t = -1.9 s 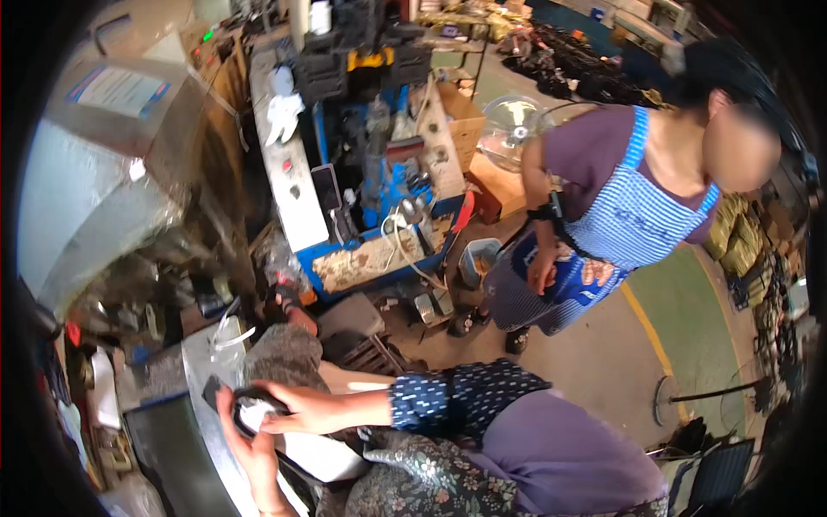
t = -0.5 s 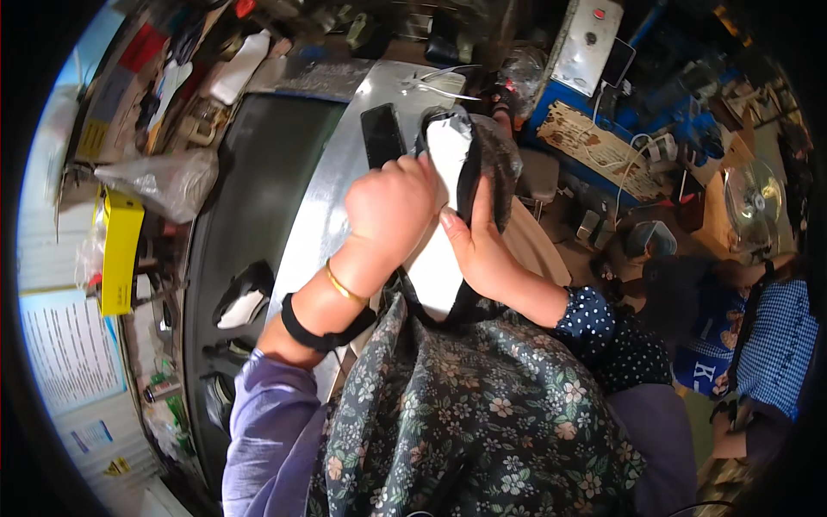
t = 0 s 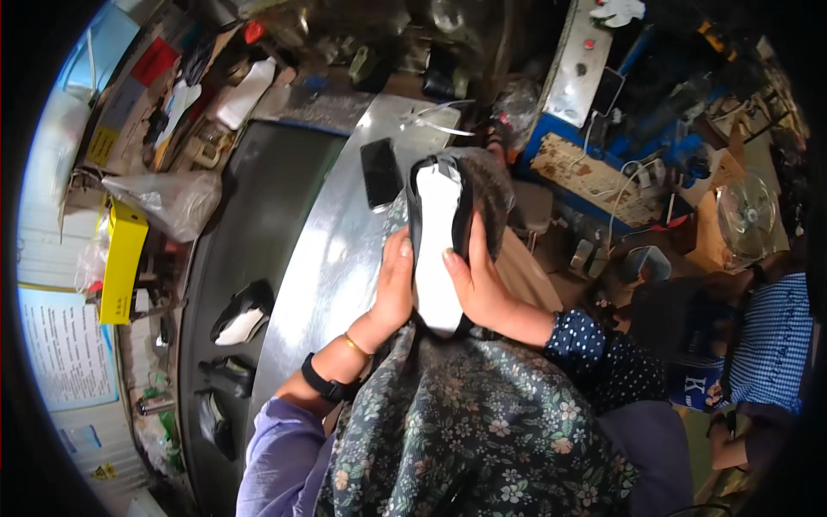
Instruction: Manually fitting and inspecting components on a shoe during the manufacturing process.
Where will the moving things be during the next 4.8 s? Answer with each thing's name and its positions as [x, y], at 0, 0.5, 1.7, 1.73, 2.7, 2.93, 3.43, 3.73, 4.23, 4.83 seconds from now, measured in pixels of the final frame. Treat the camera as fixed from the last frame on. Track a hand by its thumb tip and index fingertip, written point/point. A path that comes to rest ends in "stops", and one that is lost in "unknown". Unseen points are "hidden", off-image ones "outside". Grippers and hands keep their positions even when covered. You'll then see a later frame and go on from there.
black leather shoe with white insole: [439, 243] [450, 253] [458, 256] [458, 257] [525, 286] [462, 160] [437, 66] [437, 73] [442, 72] [446, 68]
black leather shoe with white insole: [242, 314] [242, 314] [242, 314] [242, 314] [242, 314] [242, 314] [242, 314] [242, 314] [242, 314] [229, 241]
left hand: [400, 240]/[412, 223] [454, 181]/[463, 181] [483, 243]/[474, 173] [486, 240]/[473, 173] [492, 301]/[516, 259] [343, 247]/[340, 236] [343, 261]/[344, 252] [363, 233]/[365, 224] [312, 276]/[303, 253] [257, 252]/[251, 262]
right hand: [445, 264]/[475, 215] [462, 174]/[437, 161] [477, 182]/[461, 166] [474, 182]/[459, 169] [591, 263]/[567, 260] [542, 155]/[524, 144] [432, 98]/[461, 71] [431, 91]/[463, 73] [442, 75]/[449, 56] [547, 191]/[544, 185]

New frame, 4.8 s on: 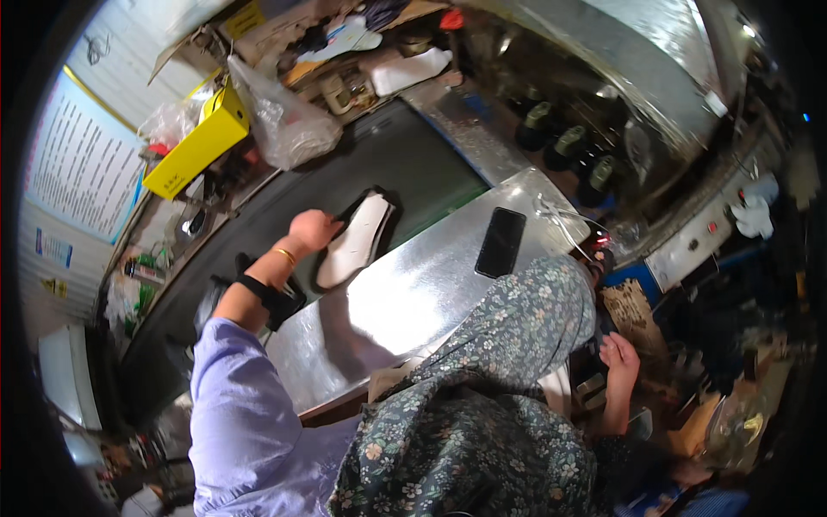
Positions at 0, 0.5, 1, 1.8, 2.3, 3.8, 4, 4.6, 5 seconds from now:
black leather shoe with white insole: [355, 239] [542, 341] [540, 351] [548, 370] [559, 361] [524, 331] [529, 338] [520, 411] [516, 389]
left hand: [344, 229]/[330, 231] [505, 311]/[503, 287] [547, 269]/[544, 256] [566, 253]/[576, 258] [565, 303]/[570, 270] [540, 287]/[528, 272] [512, 336]/[514, 299] [515, 427]/[553, 392] [534, 408]/[560, 381]
right hand: [611, 338]/[612, 330] [565, 281]/[589, 252] [554, 289]/[569, 276] [571, 322]/[585, 303] [562, 348]/[580, 315] [526, 344]/[559, 315] [527, 353]/[560, 326] [578, 340]/[566, 323] [567, 226]/[576, 224]

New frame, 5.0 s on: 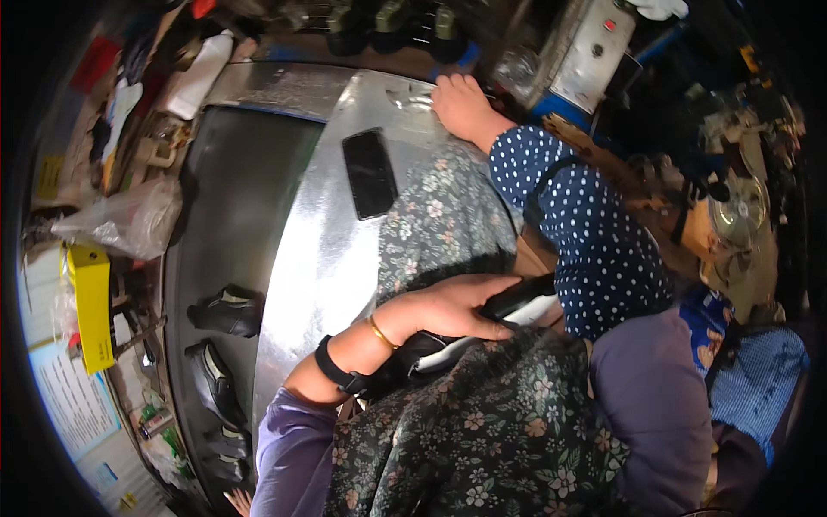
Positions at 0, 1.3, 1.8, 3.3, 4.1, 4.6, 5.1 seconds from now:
black leather shoe with white insole: [481, 323] [507, 331] [497, 335] [458, 352] [589, 289] [776, 131] [767, 120]
metal lasting pliers: [433, 97] [541, 302] [558, 311] [402, 103] [402, 118] stops
left hand: [509, 340]/[524, 285] [545, 287]/[538, 290] [528, 326]/[518, 286] [396, 406]/[436, 324] [480, 226]/[482, 201] [450, 300]/[449, 277] [444, 279]/[444, 263]
right hand: [436, 109]/[445, 100] [542, 318]/[550, 307] [560, 334]/[559, 336] [389, 145]/[398, 116] [591, 350]/[603, 270] [755, 156]/[771, 132] [741, 142]/[758, 120]

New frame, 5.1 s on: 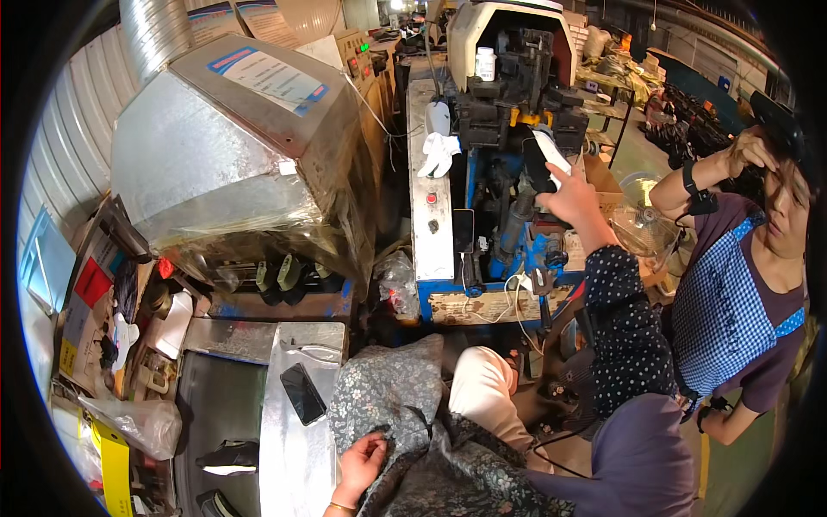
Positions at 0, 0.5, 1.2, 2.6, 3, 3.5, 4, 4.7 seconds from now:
black leather shoe with white insole: [229, 458] [229, 458] [222, 421] [373, 450] [371, 447] [358, 453] [356, 442] [354, 438]
left hand: [383, 448]/[380, 438] [326, 443]/[327, 440] [248, 428]/[219, 420] [337, 387]/[339, 380] [345, 388]/[343, 387] [353, 395]/[353, 393] [357, 371]/[355, 370] [353, 376]/[353, 378]
right hand: [543, 203]/[549, 166] [547, 176]/[551, 151] [476, 383]/[472, 377] [356, 393]/[352, 374] [363, 373]/[370, 377] [371, 377]/[384, 378] [372, 361]/[382, 361] [362, 375]/[373, 374]

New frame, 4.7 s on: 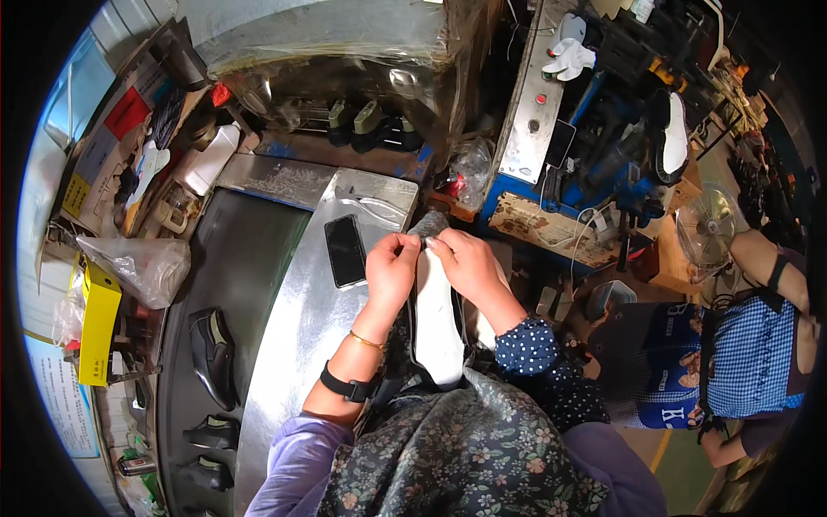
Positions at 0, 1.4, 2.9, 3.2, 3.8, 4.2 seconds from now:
black leather shoe with white insole: [437, 310] [432, 327] [404, 328] [417, 371] [437, 349] [444, 374]
metal lasting pliers: [371, 204] [371, 204] [371, 204] [364, 207] [423, 204] [498, 353]
left hand: [418, 241]/[416, 244] [419, 281]/[411, 253] [397, 355]/[385, 304] [404, 393]/[401, 350] [395, 387]/[394, 347] [428, 399]/[410, 354]
right hand: [432, 242]/[443, 245] [459, 284]/[448, 302] [430, 279]/[446, 258] [366, 232]/[371, 208] [424, 239]/[423, 246] [503, 373]/[516, 377]

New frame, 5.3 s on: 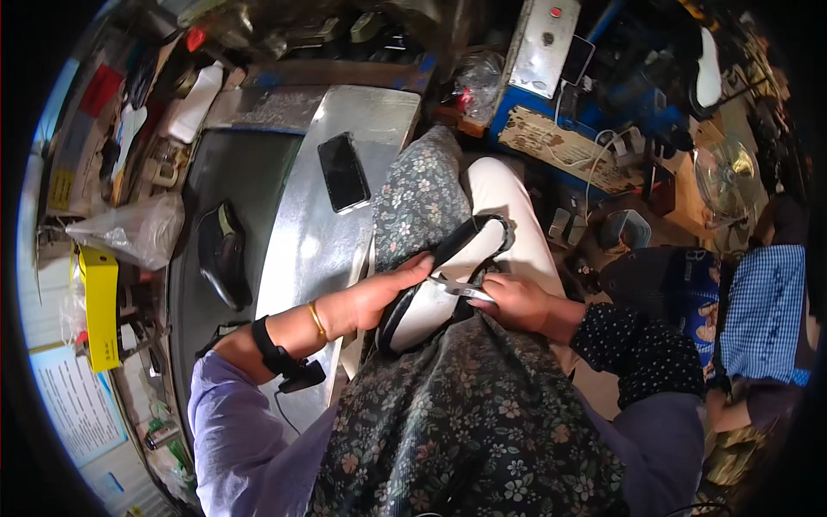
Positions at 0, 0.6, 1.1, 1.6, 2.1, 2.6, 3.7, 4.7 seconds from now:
black leather shoe with white insole: [704, 70] [704, 70] [704, 70] [704, 70] [707, 48] [415, 240] hidden [388, 149]
black leather shoe with white insole: [442, 287] [449, 295] [325, 261] [283, 276] [273, 270] [256, 258] hidden hidden
metal lasting pliers: [463, 288] [471, 289] [392, 102] [387, 120] stops
left hand: [430, 268]/[439, 261] [443, 335]/[430, 269] [340, 339]/[301, 285] [354, 330]/[349, 302] [392, 261]/[398, 238] [330, 216]/[362, 219] [273, 191]/[278, 178] [313, 187]/[327, 145]
right hand: [477, 308]/[487, 297] [477, 316]/[497, 310] [398, 136]/[410, 130] [534, 69]/[527, 56] [674, 79]/[696, 56] [497, 265]/[468, 262] [458, 225]/[454, 213] [420, 212]/[414, 126]

